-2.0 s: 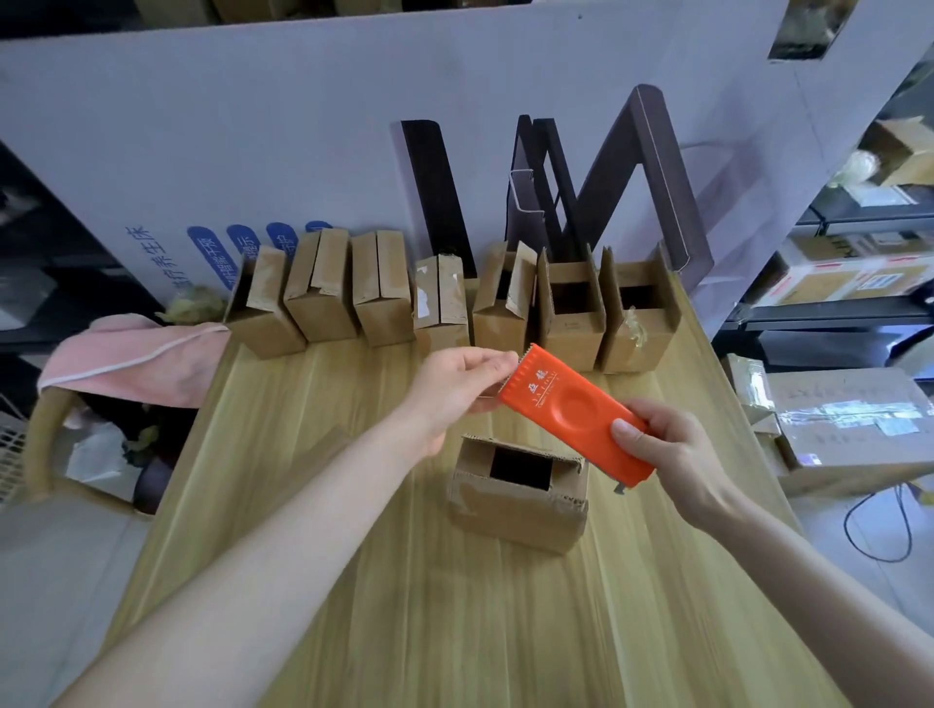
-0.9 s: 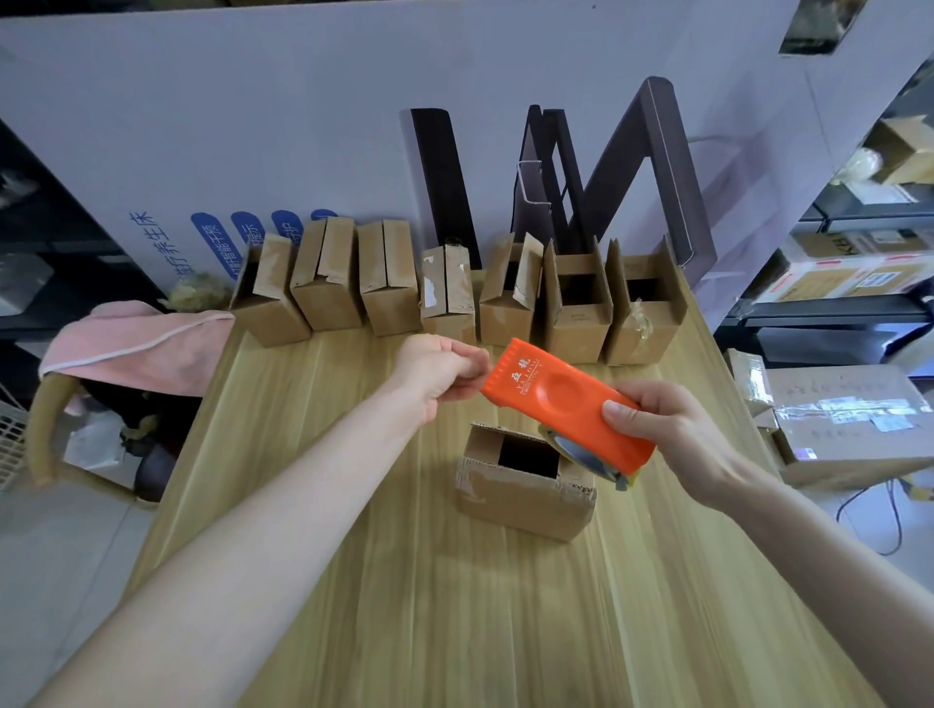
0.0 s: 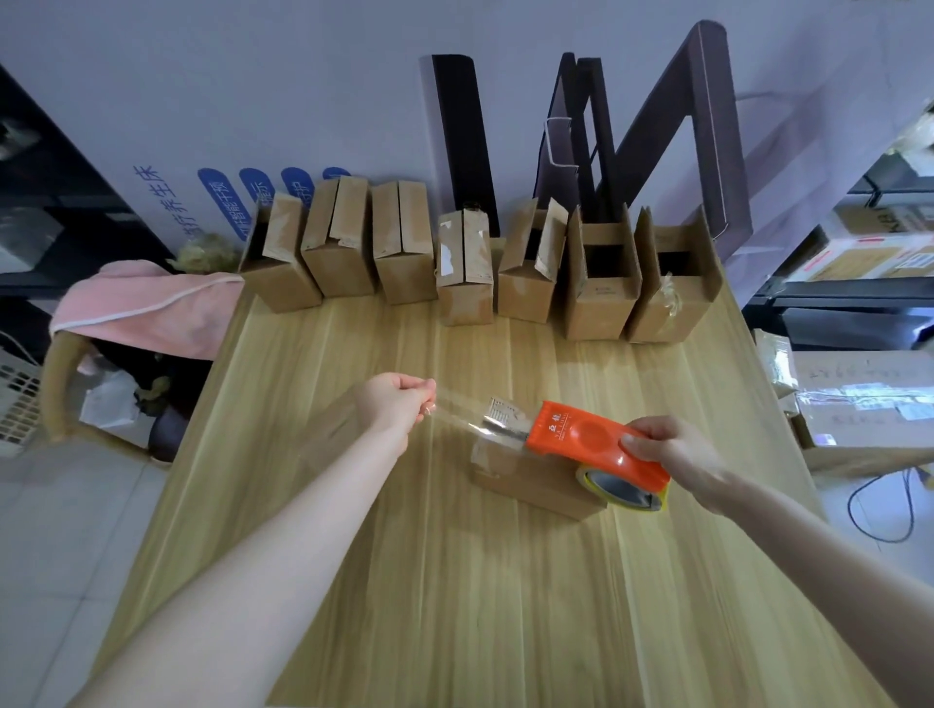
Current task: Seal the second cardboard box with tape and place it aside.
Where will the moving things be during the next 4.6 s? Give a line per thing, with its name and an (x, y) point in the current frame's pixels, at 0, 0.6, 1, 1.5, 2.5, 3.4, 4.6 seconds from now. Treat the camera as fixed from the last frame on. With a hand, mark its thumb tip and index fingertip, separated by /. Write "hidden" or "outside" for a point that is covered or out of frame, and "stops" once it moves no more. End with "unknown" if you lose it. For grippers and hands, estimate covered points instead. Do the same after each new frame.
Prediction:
orange tape dispenser: (600, 450) (596, 448) (592, 447) (589, 445) (735, 508) (661, 474) (683, 416)
brown cardboard box: (531, 467) (531, 467) (531, 467) (547, 477) (540, 458) (547, 461) (512, 500)
left hand: (432, 385)/(427, 392) (470, 417)/(468, 418) (470, 414)/(459, 412) (519, 388)/(515, 406) (515, 387)/(509, 404) (580, 429)/(558, 414) (547, 372)/(546, 375)
right hand: (622, 440)/(616, 455) (618, 440)/(612, 452) (614, 438)/(609, 450) (608, 436)/(608, 452) (761, 514)/(757, 515) (670, 445)/(678, 454) (720, 420)/(682, 418)

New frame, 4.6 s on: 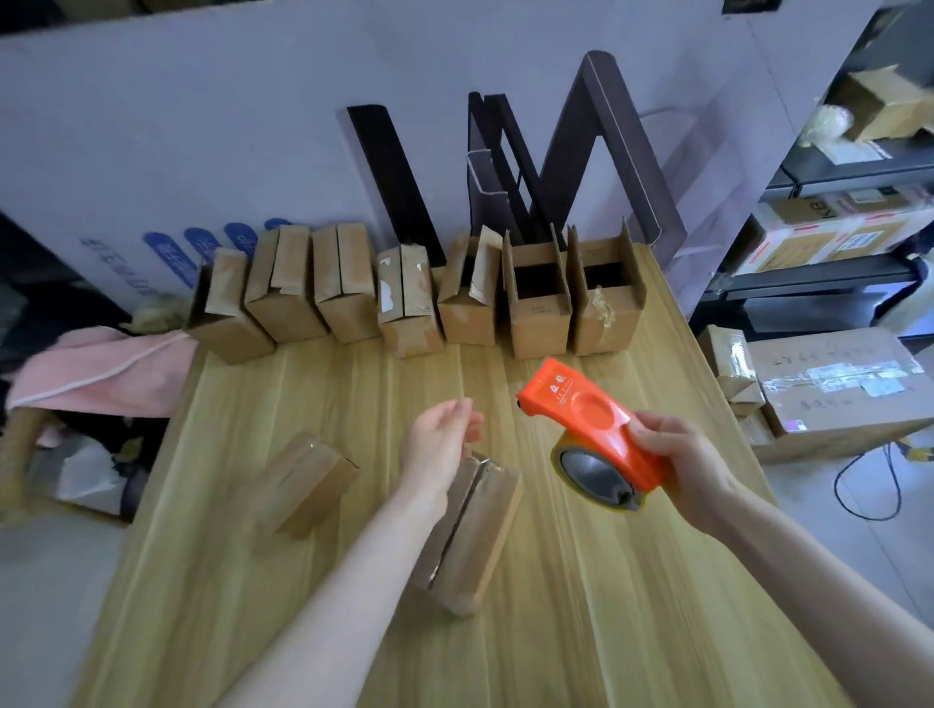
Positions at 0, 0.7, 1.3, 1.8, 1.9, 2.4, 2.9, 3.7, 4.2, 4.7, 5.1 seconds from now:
orange tape dispenser: (594, 431) (539, 433) (615, 495) (566, 493) (559, 492) (528, 470) (527, 450) (513, 421) (524, 420) (520, 412) (493, 439)
brown cardboard box: (471, 534) (471, 534) (471, 534) (471, 534) (471, 534) (467, 532) (493, 506) (485, 487) (488, 486) (470, 491) (455, 508)
left hand: (465, 402)/(469, 403) (456, 387)/(463, 394) (431, 439)/(430, 432) (431, 456)/(449, 454) (432, 450)/(449, 445) (457, 452)/(460, 449) (429, 463)/(424, 474) (426, 424)/(434, 439) (426, 420)/(452, 439) (453, 474)/(428, 463) (419, 384)/(441, 403)
right hand: (624, 432)/(598, 431) (562, 440)/(556, 442) (631, 492)/(639, 503) (585, 489)/(592, 491) (578, 485)/(588, 488) (548, 467)/(553, 481) (542, 448)/(560, 456) (530, 424)/(532, 440) (546, 416)/(540, 429) (544, 412)/(534, 423) (519, 440)/(509, 445)

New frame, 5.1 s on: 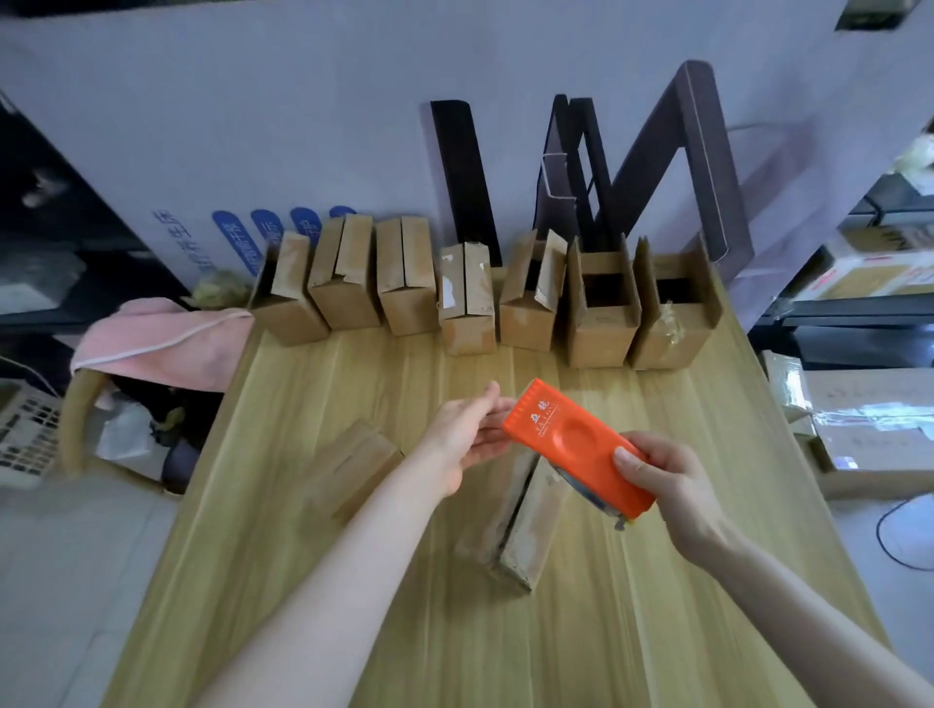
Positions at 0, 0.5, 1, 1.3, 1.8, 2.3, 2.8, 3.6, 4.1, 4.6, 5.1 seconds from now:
orange tape dispenser: (579, 450) (571, 447) (684, 478) (662, 484) (607, 470) (584, 447) (582, 445) (583, 445) (579, 442) (618, 463) (598, 454)
brown cardboard box: (515, 520) (515, 520) (515, 520) (515, 520) (519, 507) (522, 507) (524, 508) (525, 510) (526, 510) (522, 504) (562, 501)
left hand: (500, 386)/(519, 407) (503, 408)/(505, 404) (483, 405)/(482, 404) (490, 419)/(493, 416) (491, 420)/(478, 418) (506, 435)/(512, 433) (506, 435)/(511, 434) (506, 435)/(510, 435) (506, 435)/(511, 435) (499, 434)/(503, 434) (509, 489)/(489, 487)
right hand: (611, 454)/(594, 458) (590, 452)/(589, 455) (712, 476)/(714, 486) (682, 473)/(686, 483) (625, 463)/(641, 471) (600, 445)/(600, 452) (587, 434)/(603, 459) (599, 442)/(609, 458) (601, 451)/(600, 453) (633, 453)/(649, 470) (617, 448)/(612, 464)

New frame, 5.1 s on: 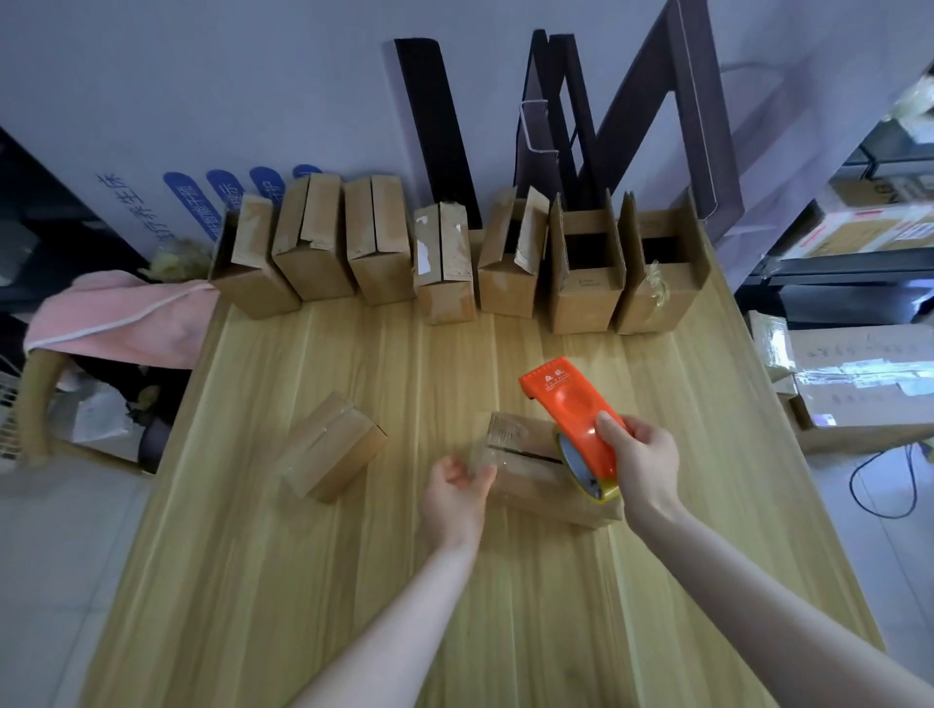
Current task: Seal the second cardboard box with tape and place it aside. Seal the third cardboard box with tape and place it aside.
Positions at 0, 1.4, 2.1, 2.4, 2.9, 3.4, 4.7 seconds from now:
orange tape dispenser: (579, 423) (599, 400) (443, 355) (420, 364) (413, 359) (398, 330) (515, 290)
brown cardboard box: (543, 472) (557, 473) (259, 377) (282, 394) (241, 396) (225, 386) (225, 386)
brown cardboard box: (251, 258) (251, 258) (251, 258) (251, 258) (251, 258) (251, 258) (433, 284)
small taped cardboard box: (331, 447) (331, 447) (331, 447) (331, 447) (325, 395) (299, 373) (299, 373)
left hand: (489, 461)/(469, 459) (532, 511)/(535, 409) (253, 413)/(180, 374) (274, 418)/(218, 383) (321, 384)/(255, 358) (267, 303)/(197, 287) (405, 348)/(369, 253)
right hand: (599, 416)/(593, 433) (624, 392)/(623, 417) (474, 349)/(461, 360) (449, 353)/(434, 370) (439, 350)/(428, 360) (415, 320)/(409, 333) (537, 288)/(527, 302)

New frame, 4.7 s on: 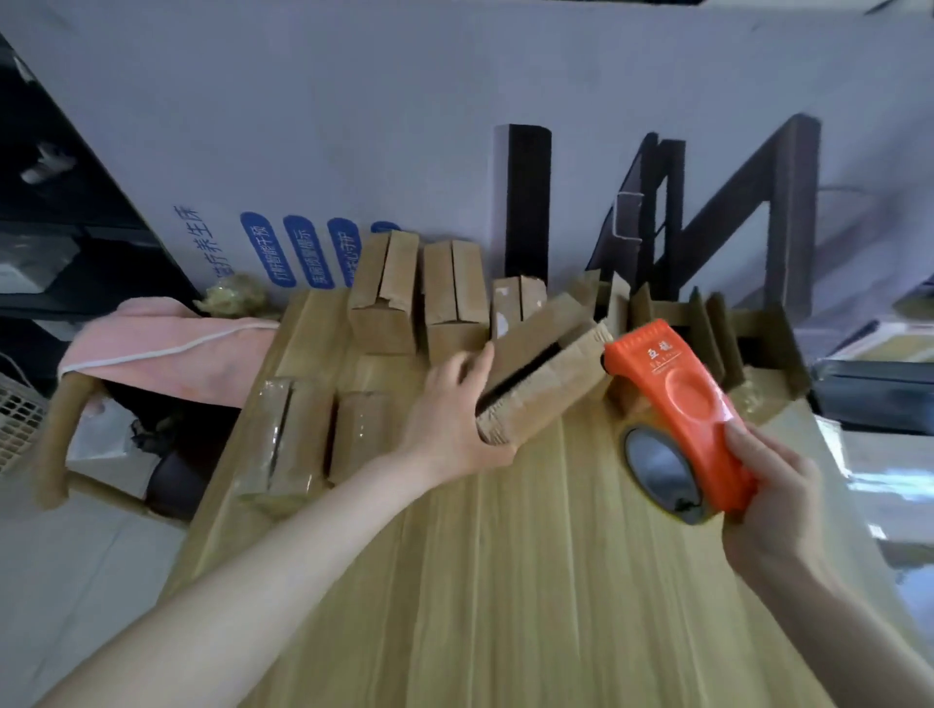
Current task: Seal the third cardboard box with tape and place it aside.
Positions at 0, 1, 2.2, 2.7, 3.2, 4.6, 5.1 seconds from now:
orange tape dispenser: (683, 418) (773, 573) (779, 614) (673, 581) (671, 591) (797, 634) (719, 595)
brown cardboard box: (537, 372) (564, 568) (564, 568) (564, 568) (564, 568) (573, 575) (585, 578)
left hand: (518, 448)/(488, 339) (613, 460)/(630, 505) (467, 497)/(469, 498) (460, 506)/(466, 520) (480, 532)/(482, 532) (581, 528)/(567, 530) (626, 568)/(576, 529)
right hand: (713, 420)/(699, 434) (827, 576)/(786, 580) (807, 603)/(814, 626) (696, 561)/(698, 568) (701, 575)/(703, 594) (821, 626)/(839, 645) (737, 567)/(746, 575)

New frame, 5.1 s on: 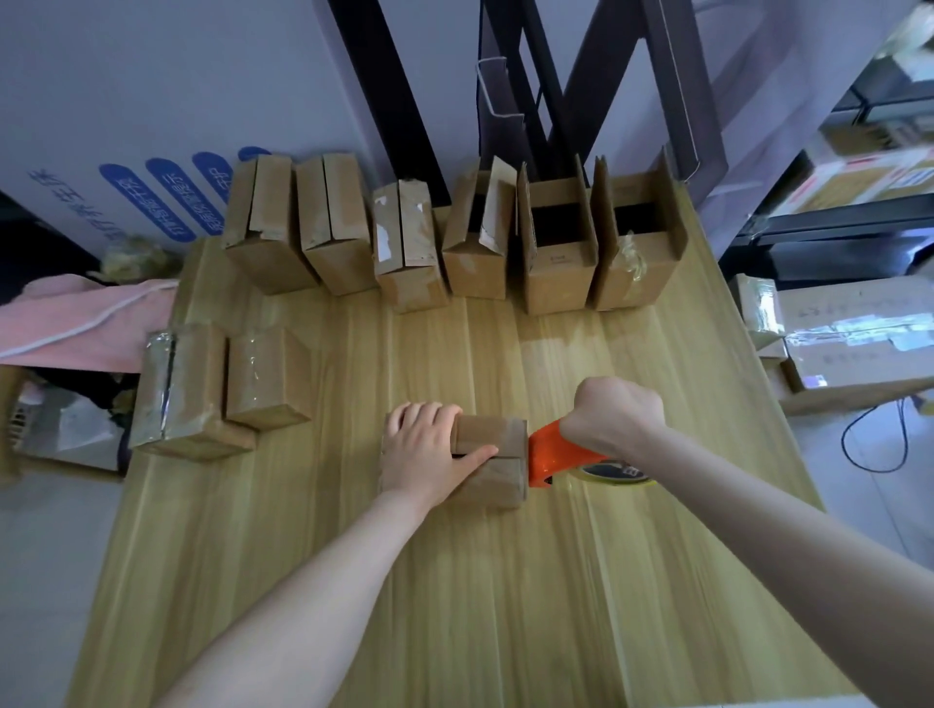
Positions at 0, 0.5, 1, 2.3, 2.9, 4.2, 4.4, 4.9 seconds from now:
orange tape dispenser: (566, 451) (566, 480) (572, 435) (557, 440) (630, 505) (522, 453) (516, 472) (537, 398)
brown cardboard box: (464, 460) (462, 464) (443, 530) (443, 530) (443, 530) (437, 524) (434, 525) (496, 491)
left hand: (493, 444)/(458, 419) (476, 446)/(456, 418) (452, 403)/(459, 402) (445, 385)/(450, 380) (429, 409)/(430, 410) (447, 429)/(451, 434) (445, 431)/(448, 431) (444, 463)/(439, 487)
right hand: (583, 424)/(590, 429) (586, 466)/(595, 480) (611, 447)/(590, 439) (591, 450)/(587, 452) (659, 507)/(655, 514) (549, 457)/(552, 471) (535, 496)/(525, 481) (559, 401)/(566, 432)

